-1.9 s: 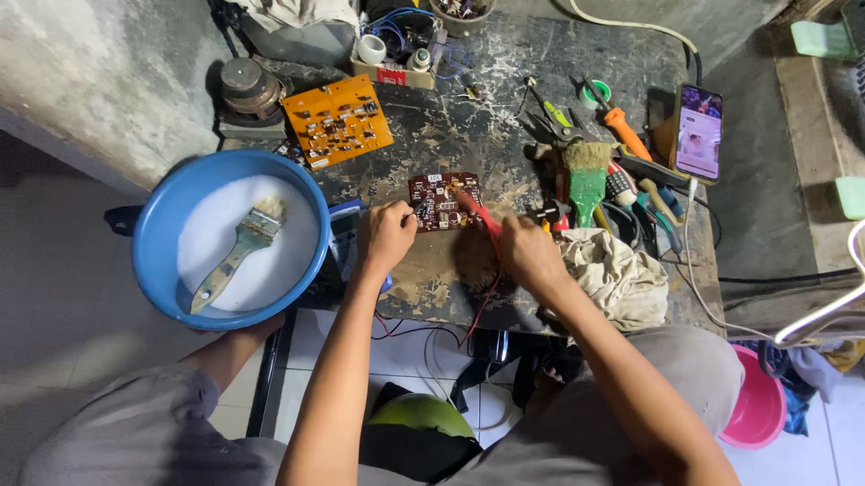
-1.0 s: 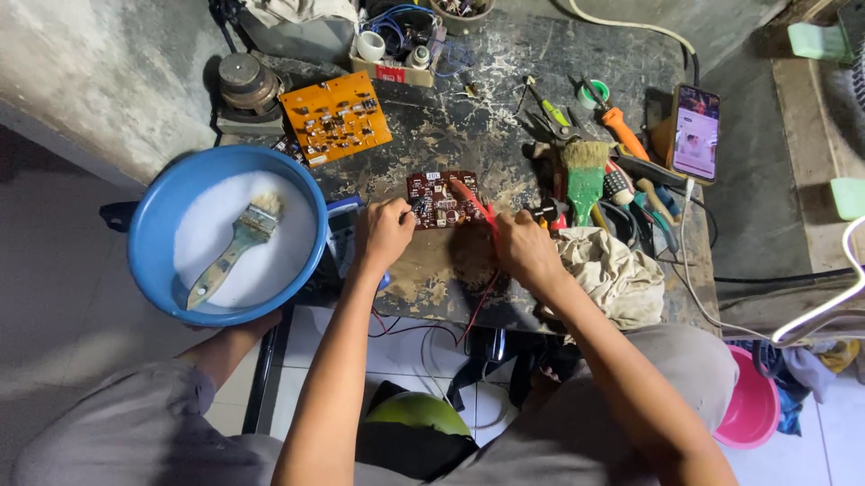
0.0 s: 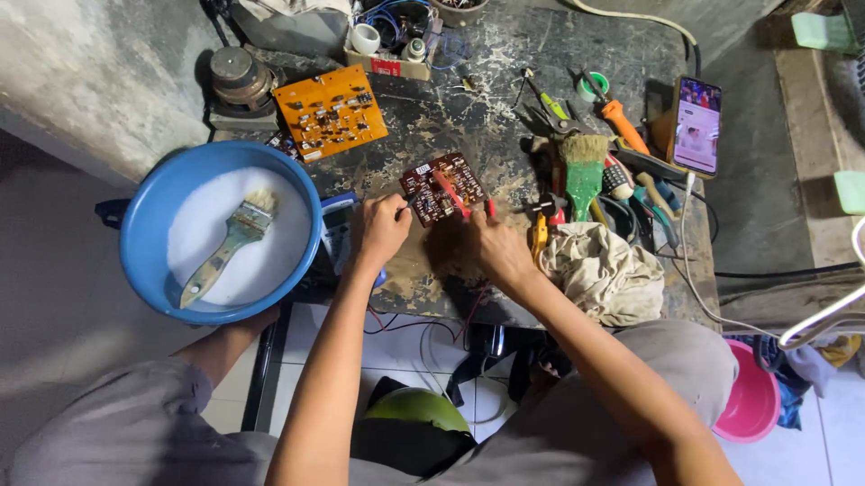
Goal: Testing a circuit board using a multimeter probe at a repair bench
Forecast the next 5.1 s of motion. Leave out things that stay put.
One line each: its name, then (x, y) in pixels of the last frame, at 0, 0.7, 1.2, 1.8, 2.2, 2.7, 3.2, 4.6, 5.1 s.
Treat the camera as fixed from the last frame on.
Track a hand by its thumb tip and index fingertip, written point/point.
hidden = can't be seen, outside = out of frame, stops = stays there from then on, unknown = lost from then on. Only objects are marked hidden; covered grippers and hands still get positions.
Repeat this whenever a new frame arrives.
red toothbrush: (458, 203) (469, 190) (473, 192) (466, 191) (466, 197) (477, 190) (462, 218) (450, 246) (463, 202)
left hand: (405, 210)/(405, 206) (407, 179)/(409, 173) (408, 196)/(409, 185) stops
right hand: (484, 237)/(477, 221) (496, 217)/(484, 204) (503, 224)/(492, 211) (492, 221)/(474, 201) (490, 238)/(473, 205) (505, 228)/(490, 198) (493, 249)/(473, 232) (484, 271)/(467, 265) (492, 224)/(479, 206)

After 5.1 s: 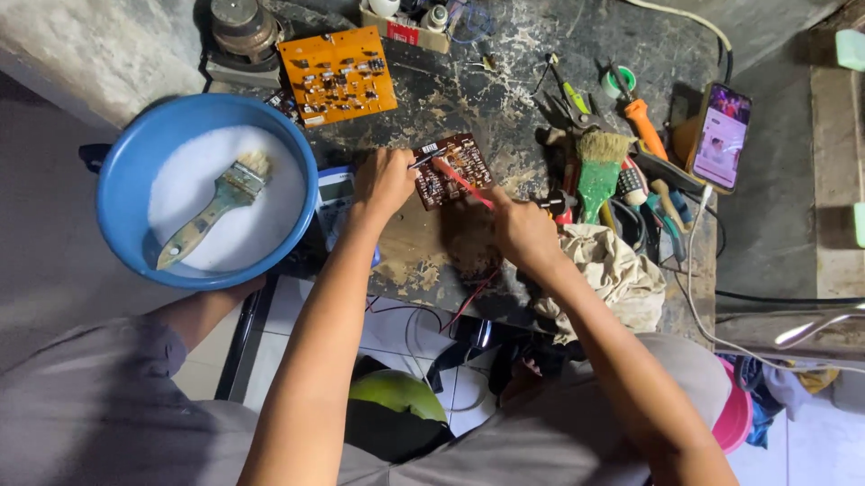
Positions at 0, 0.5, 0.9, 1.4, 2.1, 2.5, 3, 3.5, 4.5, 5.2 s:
red toothbrush: (470, 189) (465, 205) (464, 171) (456, 159) (443, 146) (426, 147) (430, 117) (476, 152) (486, 157) (477, 149)
dark red circuit board: (451, 170) (450, 169) (449, 169) (449, 168) (447, 155) (447, 152) (444, 129) (444, 131) stops
left hand: (416, 175)/(413, 164) (417, 174)/(411, 161) (413, 167)/(412, 158) (417, 169)/(411, 156) (430, 155)/(422, 145) (426, 161)/(420, 153) (418, 152)/(412, 146) (416, 150)/(415, 133) stops
right hand: (498, 216)/(487, 196) (491, 232)/(476, 217) (481, 206)/(473, 190) (476, 204)/(470, 184) (447, 187)/(454, 161) (438, 184)/(453, 184) (441, 153)/(455, 150) (488, 185)/(484, 175) (498, 189)/(497, 187) (493, 180)/(490, 176)

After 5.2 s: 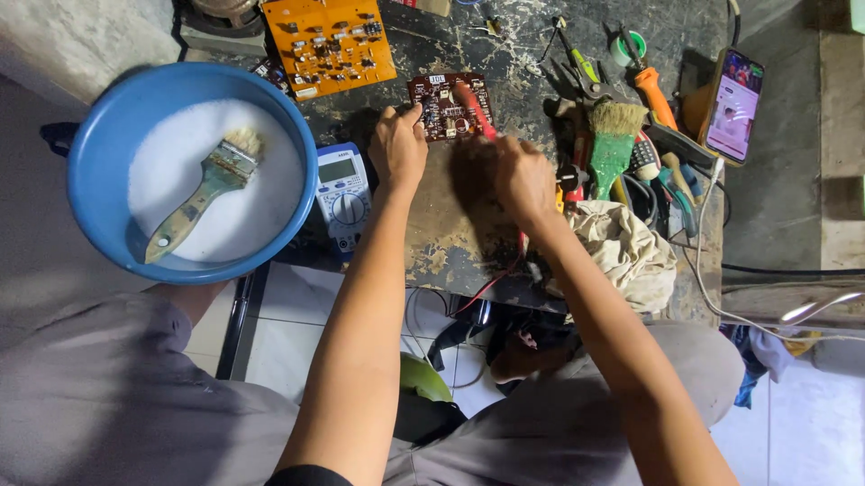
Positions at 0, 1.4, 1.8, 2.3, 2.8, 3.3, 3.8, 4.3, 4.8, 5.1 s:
red toothbrush: (482, 121) (488, 123) (483, 135) (480, 139) (492, 147) (490, 159) (490, 161) (507, 149) (484, 152) (486, 140)
right hand: (500, 155)/(496, 150) (506, 160)/(501, 145) (505, 171)/(497, 156) (495, 174)/(490, 159) (517, 199)/(508, 179) (509, 211)/(501, 176) (500, 214)/(498, 180) (518, 198)/(519, 168) (508, 201)/(499, 170) (510, 192)/(500, 159)

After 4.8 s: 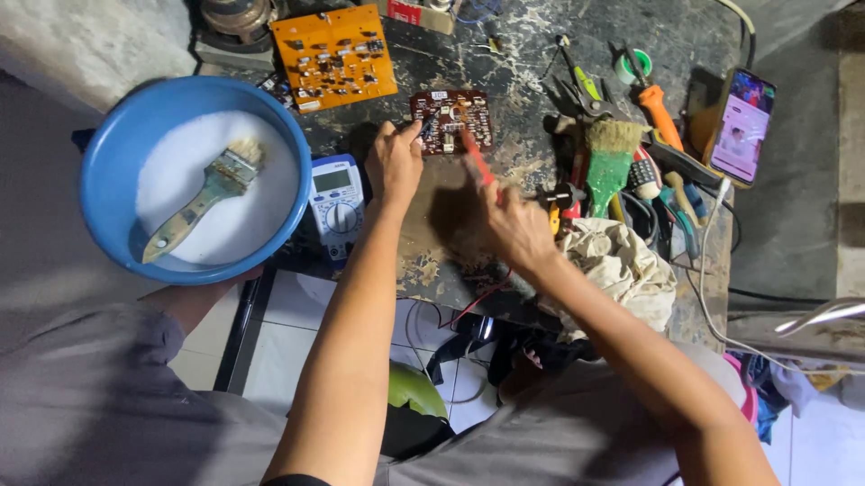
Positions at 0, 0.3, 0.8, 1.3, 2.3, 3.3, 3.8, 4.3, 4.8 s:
red toothbrush: (482, 166) (483, 155) (473, 163) (476, 177) (491, 178) (478, 153) (467, 148) stops
left hand: (412, 142)/(420, 125) (413, 142)/(421, 125) (412, 142)/(420, 126) (411, 143)/(419, 126) (412, 142)/(416, 127) (426, 145)/(417, 122) stops
right hand: (506, 215)/(497, 185) (506, 206)/(497, 174) (495, 219)/(482, 183) (491, 230)/(484, 196) (506, 230)/(505, 204) (499, 208)/(491, 176) (488, 201)/(479, 172) (499, 190)/(491, 175) (491, 193)/(485, 178)

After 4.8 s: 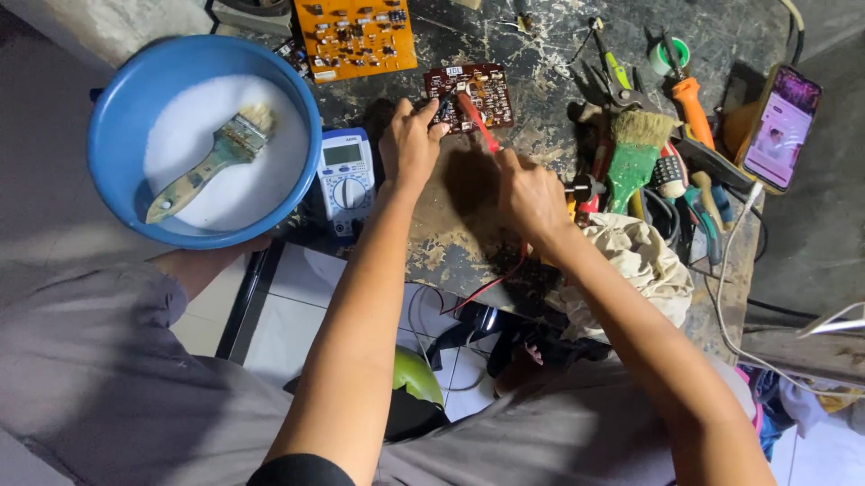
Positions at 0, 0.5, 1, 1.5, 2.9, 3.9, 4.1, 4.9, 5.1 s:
red toothbrush: (485, 132) (494, 135) (489, 136) (496, 130) (477, 130) (481, 116) (487, 134) (495, 146) (505, 116)
right hand: (506, 180)/(500, 165) (513, 181)/(509, 165) (508, 182)/(500, 163) (524, 172)/(515, 157) (485, 193)/(483, 158) (487, 169)/(478, 148) (499, 191)/(489, 170) (496, 196)/(494, 174) (511, 161)/(504, 150)

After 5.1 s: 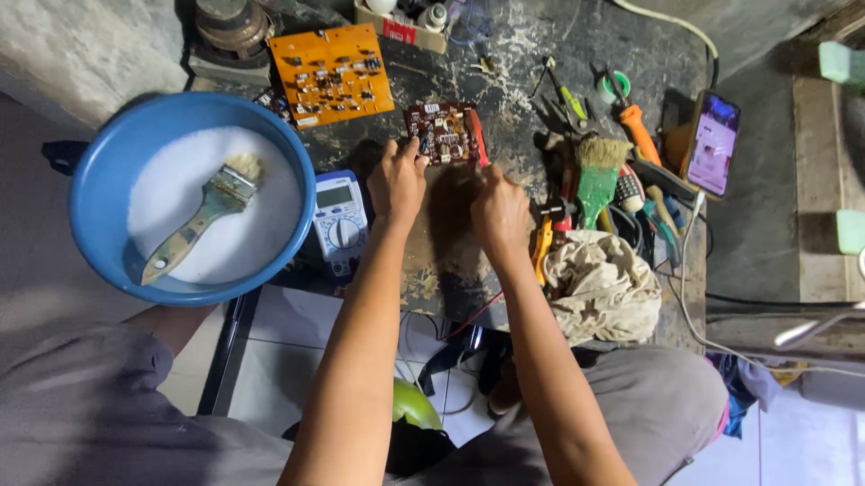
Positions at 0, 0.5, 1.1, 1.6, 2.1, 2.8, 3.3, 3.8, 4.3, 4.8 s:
red toothbrush: (481, 149) (457, 141) (462, 162) (458, 171) (465, 163) (496, 165) (487, 164) (458, 175) (462, 179) (472, 176)
right hand: (490, 189)/(482, 179) (468, 185)/(458, 163) (476, 205)/(468, 191) (469, 209)/(463, 193) (482, 198)/(475, 184) (508, 205)/(506, 196) (502, 202)/(501, 195) (488, 225)/(473, 196) (490, 224)/(475, 200) (499, 226)/(484, 213)

